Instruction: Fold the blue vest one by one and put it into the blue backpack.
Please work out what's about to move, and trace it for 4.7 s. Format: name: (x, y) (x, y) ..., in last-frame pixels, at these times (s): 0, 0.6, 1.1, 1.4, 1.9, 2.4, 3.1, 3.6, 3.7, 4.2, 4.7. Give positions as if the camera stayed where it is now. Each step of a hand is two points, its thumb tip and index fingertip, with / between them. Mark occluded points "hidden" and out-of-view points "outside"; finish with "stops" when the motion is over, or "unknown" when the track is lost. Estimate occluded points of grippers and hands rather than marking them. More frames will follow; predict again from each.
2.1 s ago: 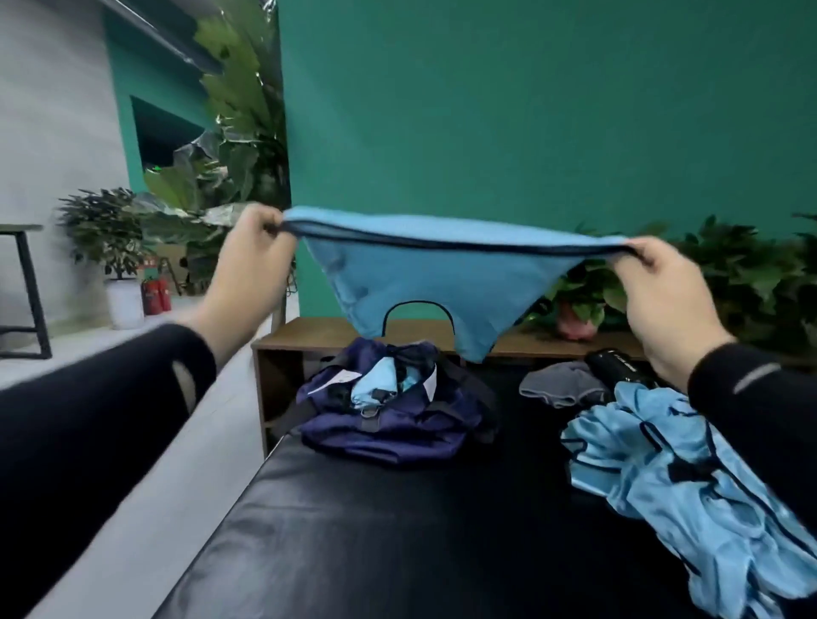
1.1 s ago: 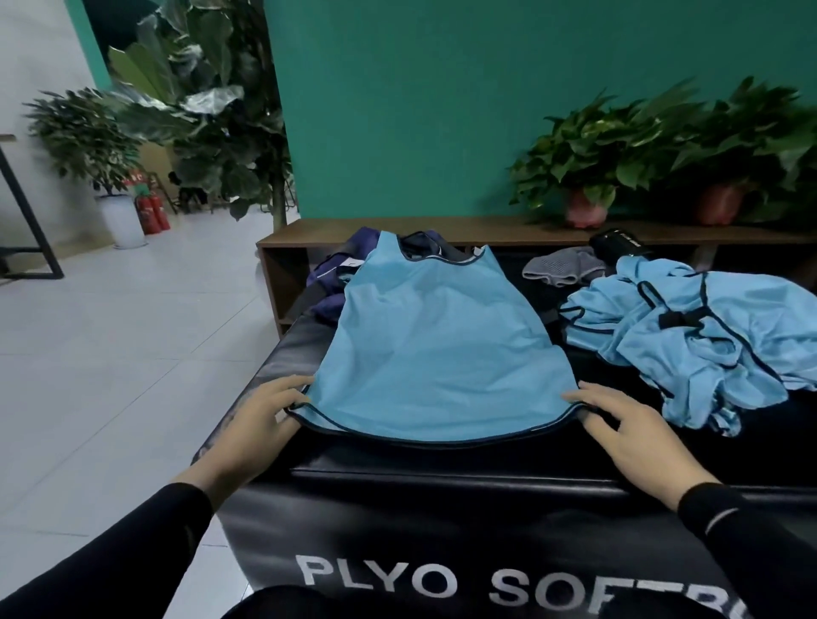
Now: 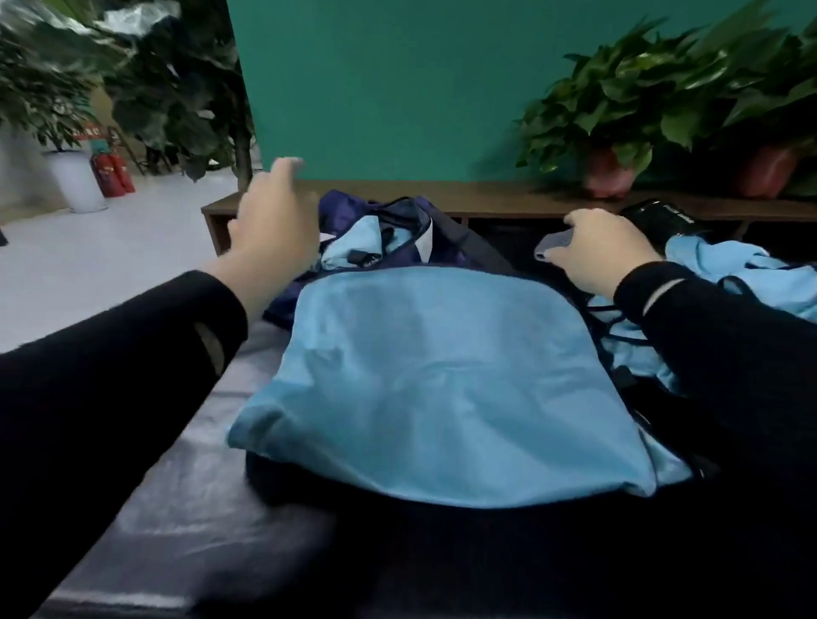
light blue vest with black trim: (447, 383) (444, 394) (434, 387) (442, 368) (511, 298) (465, 417) (456, 440) (467, 425) (466, 421) (459, 493) (436, 441)
left hand: (306, 203)/(302, 186) (360, 454)/(375, 397) (250, 484)/(282, 434) (226, 384)/(251, 376) (113, 38)/(156, 57) (299, 262)/(284, 267) (315, 534)/(322, 488) (283, 510)/(306, 473) (283, 492)/(305, 472) (215, 505)/(220, 503) (259, 355)/(255, 360)
right hand: (548, 253)/(569, 243) (553, 468)/(519, 416) (613, 499)/(591, 473) (657, 395)/(644, 404) outside (580, 307)/(578, 274) (637, 493)/(623, 484) (667, 541)/(628, 497) (649, 512)/(633, 509) (714, 481)/(740, 521) (558, 367)/(585, 381)

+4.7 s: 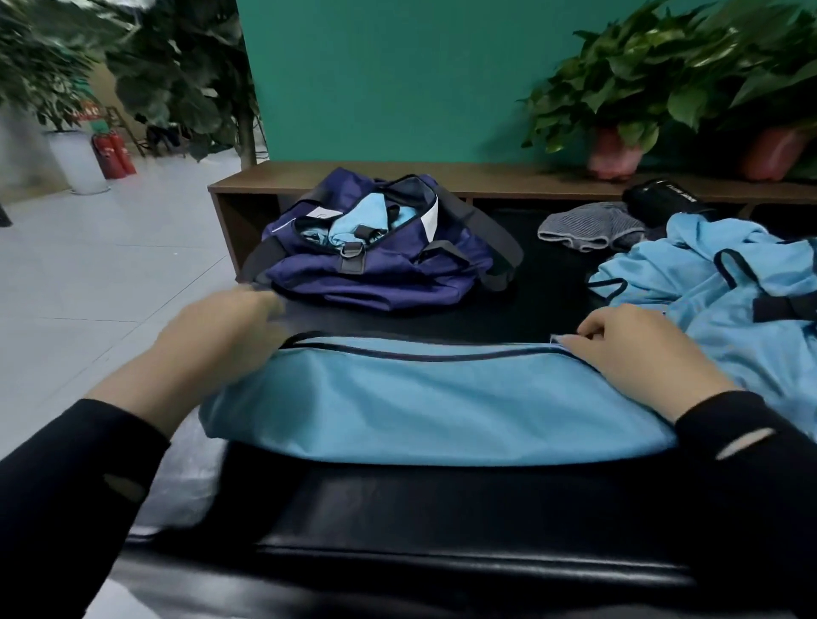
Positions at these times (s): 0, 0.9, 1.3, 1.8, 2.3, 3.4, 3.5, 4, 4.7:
light blue vest with black trim: (440, 402) (441, 404) (445, 400) (450, 403) (546, 456) (549, 412) (548, 409) (540, 392) (538, 385)
left hand: (273, 321)/(268, 325) (374, 389)/(383, 348) (338, 358)/(339, 363) (366, 377)/(374, 400) (423, 489)/(475, 454) (477, 524)/(510, 456) (489, 508)/(510, 465) (467, 422)/(445, 436) (474, 475)/(498, 419)
right hand: (559, 334)/(584, 349) (495, 391)/(504, 341) (487, 405)/(503, 401) (510, 342)/(500, 336) (565, 380)/(557, 384) (657, 603)/(604, 499) (631, 563)/(597, 506) (607, 459)/(607, 412) (594, 500)/(566, 434)

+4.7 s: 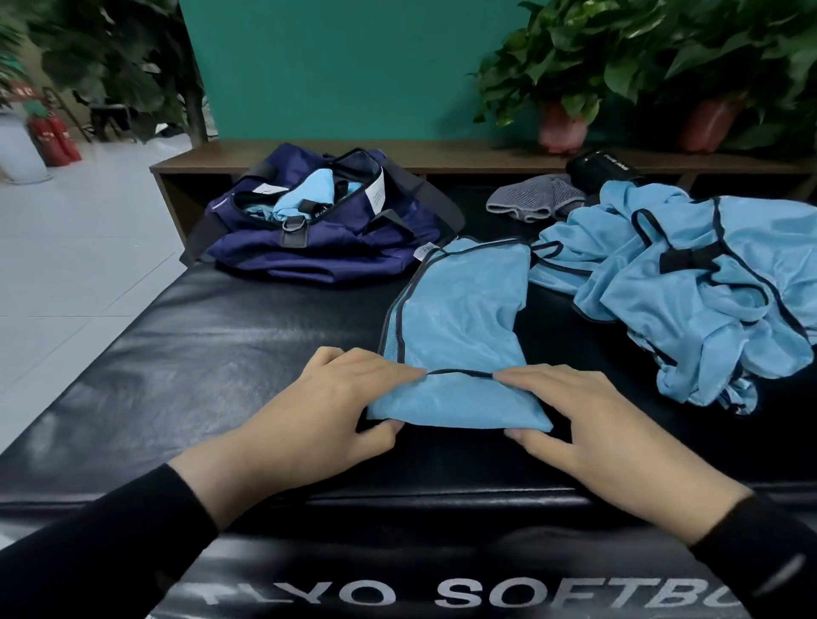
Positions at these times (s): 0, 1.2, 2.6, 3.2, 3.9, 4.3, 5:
light blue vest with black trim: (460, 338) (456, 330) (444, 343) (439, 324) (429, 363) (422, 363) (327, 322)
left hand: (401, 424)/(426, 373) (426, 397)/(438, 376) (374, 341)/(384, 317) (391, 355)/(399, 333) (393, 332)/(378, 312) (387, 327)/(399, 319) (321, 292)/(350, 304)
right hand: (505, 436)/(486, 382) (472, 422)/(455, 384) (517, 355)/(510, 325) (485, 377)/(477, 339) (478, 355)/(460, 309) (434, 361)/(442, 334) (361, 323)/(365, 302)

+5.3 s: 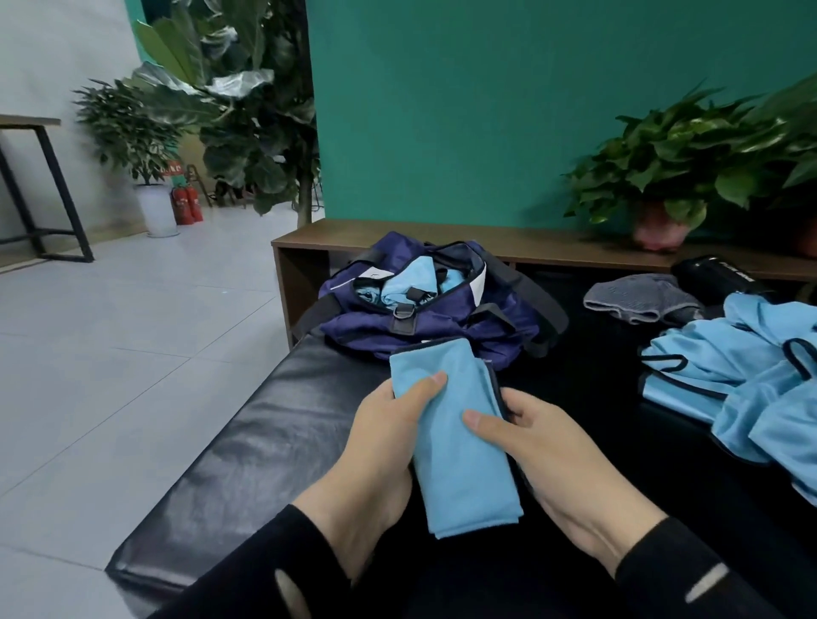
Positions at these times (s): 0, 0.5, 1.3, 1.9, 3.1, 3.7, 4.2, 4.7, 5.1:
light blue vest with black trim: (454, 438) (467, 303) (436, 271) (452, 274) (466, 275) stops
light blue vest with black trim and side straps: (789, 428) (789, 428) (789, 428) (789, 428) (789, 428) outside outside (563, 405) (561, 419)
dark blue backpack: (428, 306) (411, 314) (428, 324) (426, 321) (467, 302) stops
left hand: (445, 379)/(453, 380) (360, 277)/(354, 266) (366, 240)/(367, 260) (375, 245)/(372, 267) (653, 377)/(684, 385) (798, 412)/(783, 381) (704, 401)/(738, 376) (410, 314)/(403, 310) (490, 389)/(499, 391)
right hand: (464, 417)/(458, 402) (471, 291)/(467, 288) (436, 256)/(449, 258) (460, 282)/(466, 288) (628, 400)/(616, 411) outside (737, 356)/(713, 367) (624, 418)/(629, 395) (599, 408)/(611, 362)

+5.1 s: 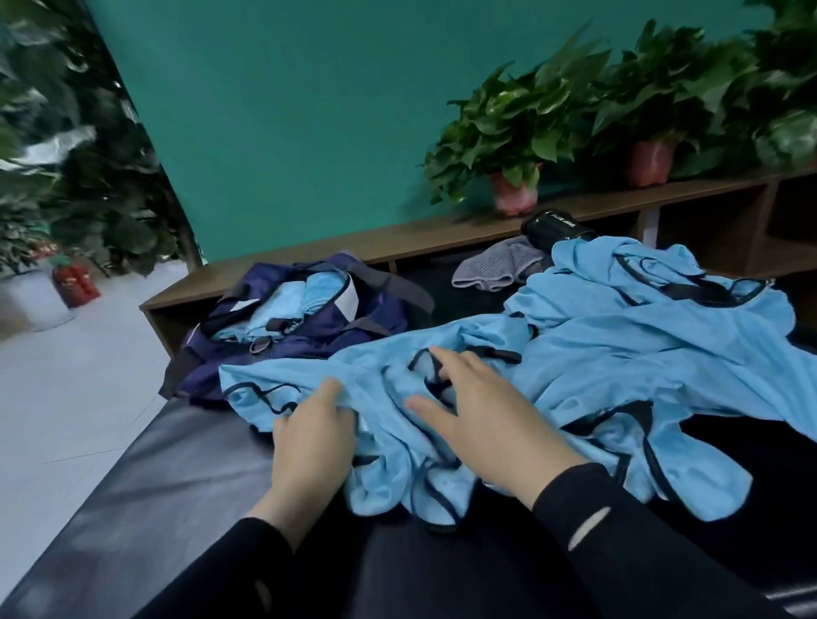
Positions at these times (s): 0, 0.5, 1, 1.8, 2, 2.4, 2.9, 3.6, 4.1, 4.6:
light blue vest with black trim and side straps: (389, 415) (375, 415) (249, 416) (300, 425) (288, 405) (295, 465) (311, 492) (281, 465) (228, 451) (233, 362)
left hand: (337, 403)/(345, 402) (346, 422)/(339, 393) (117, 341)/(111, 331) (294, 342)/(283, 374) (248, 248)/(257, 300) (190, 290)/(221, 334) (386, 371)/(389, 347) (255, 265)/(270, 276) (125, 152)/(177, 179) outside/(19, 152)
right hand: (407, 396)/(427, 345) (448, 393)/(468, 342) (402, 279)/(405, 305) (425, 361)/(415, 356) (424, 321)/(430, 297) (393, 366)/(388, 373) (414, 325)/(428, 349) (376, 318)/(410, 336) (201, 429)/(259, 406) (407, 249)/(393, 235)

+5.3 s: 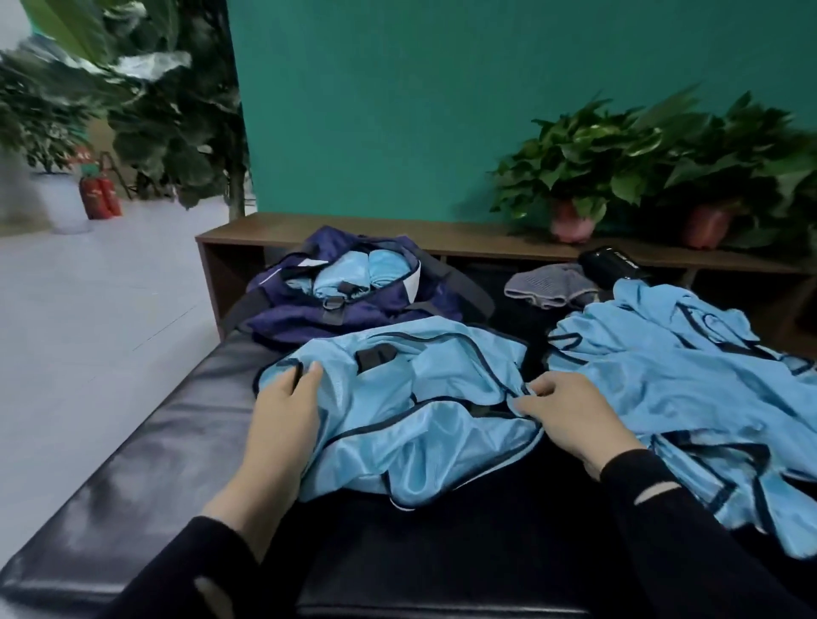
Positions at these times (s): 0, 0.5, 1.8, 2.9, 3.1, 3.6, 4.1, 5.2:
light blue vest with black trim and side straps: (408, 408) (404, 360) (407, 320) (407, 340) (415, 350) (404, 336) (410, 358) (395, 400)
left hand: (312, 362)/(326, 378) (214, 112)/(239, 121) (334, 145)/(326, 116) (304, 295)/(278, 333) (348, 274)/(341, 242) (334, 380)/(328, 391) (341, 410)/(329, 388) (240, 427)/(261, 419)
right hand: (512, 402)/(533, 415) (631, 198)/(582, 155) (480, 171)/(483, 154) (492, 303)/(501, 332) (466, 334)/(479, 301) (486, 409)/(488, 415) (478, 402)/(496, 406) (517, 449)/(499, 437)

